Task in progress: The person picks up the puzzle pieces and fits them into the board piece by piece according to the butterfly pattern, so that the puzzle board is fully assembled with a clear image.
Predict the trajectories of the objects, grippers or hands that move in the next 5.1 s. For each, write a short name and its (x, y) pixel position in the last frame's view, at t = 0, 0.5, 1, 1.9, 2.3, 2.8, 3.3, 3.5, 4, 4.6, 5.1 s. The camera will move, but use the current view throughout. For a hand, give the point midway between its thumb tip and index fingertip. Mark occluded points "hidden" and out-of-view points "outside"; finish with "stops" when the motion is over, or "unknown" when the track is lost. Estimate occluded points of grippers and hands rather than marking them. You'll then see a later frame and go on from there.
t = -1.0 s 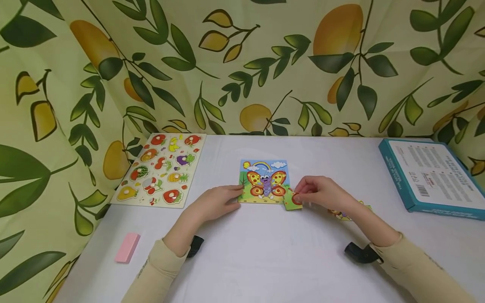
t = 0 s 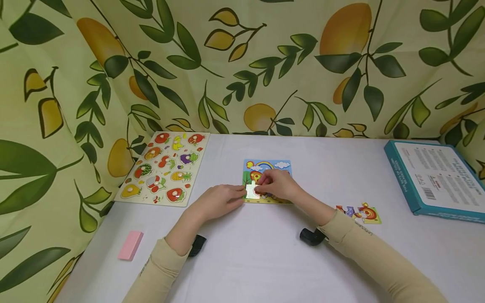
right hand: (260, 189) (259, 190) (259, 189) (259, 188) (260, 188) (261, 187) (260, 187) (260, 188) (259, 179) stops

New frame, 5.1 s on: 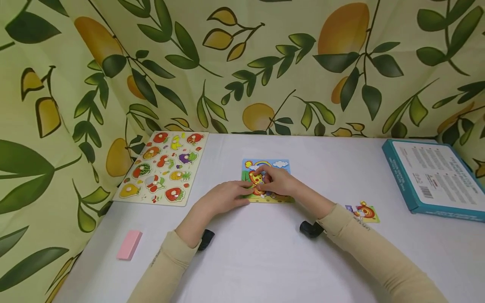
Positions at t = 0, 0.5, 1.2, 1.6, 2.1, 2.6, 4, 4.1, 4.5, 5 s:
purple butterfly body puzzle piece: (349, 208) (349, 208) (342, 209) (336, 205) (331, 203) (296, 186) (266, 188) stops
right hand: (257, 183) (318, 194) (349, 212) (343, 210) (340, 207) (304, 191) (273, 189) stops

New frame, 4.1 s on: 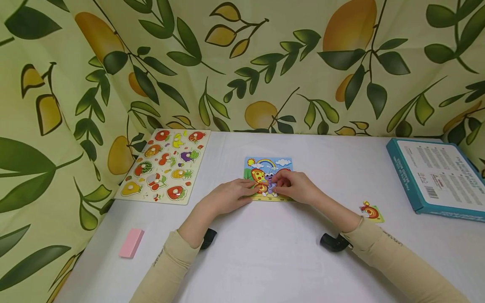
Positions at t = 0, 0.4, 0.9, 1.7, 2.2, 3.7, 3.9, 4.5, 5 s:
puzzle piece with orange wing: (371, 213) (371, 213) (371, 213) (371, 213) (371, 213) (328, 189) (294, 187) (285, 188) (284, 189)
right hand: (276, 188) (275, 188) (275, 188) (275, 187) (276, 192) (333, 192) (304, 184) (293, 187) (292, 188)

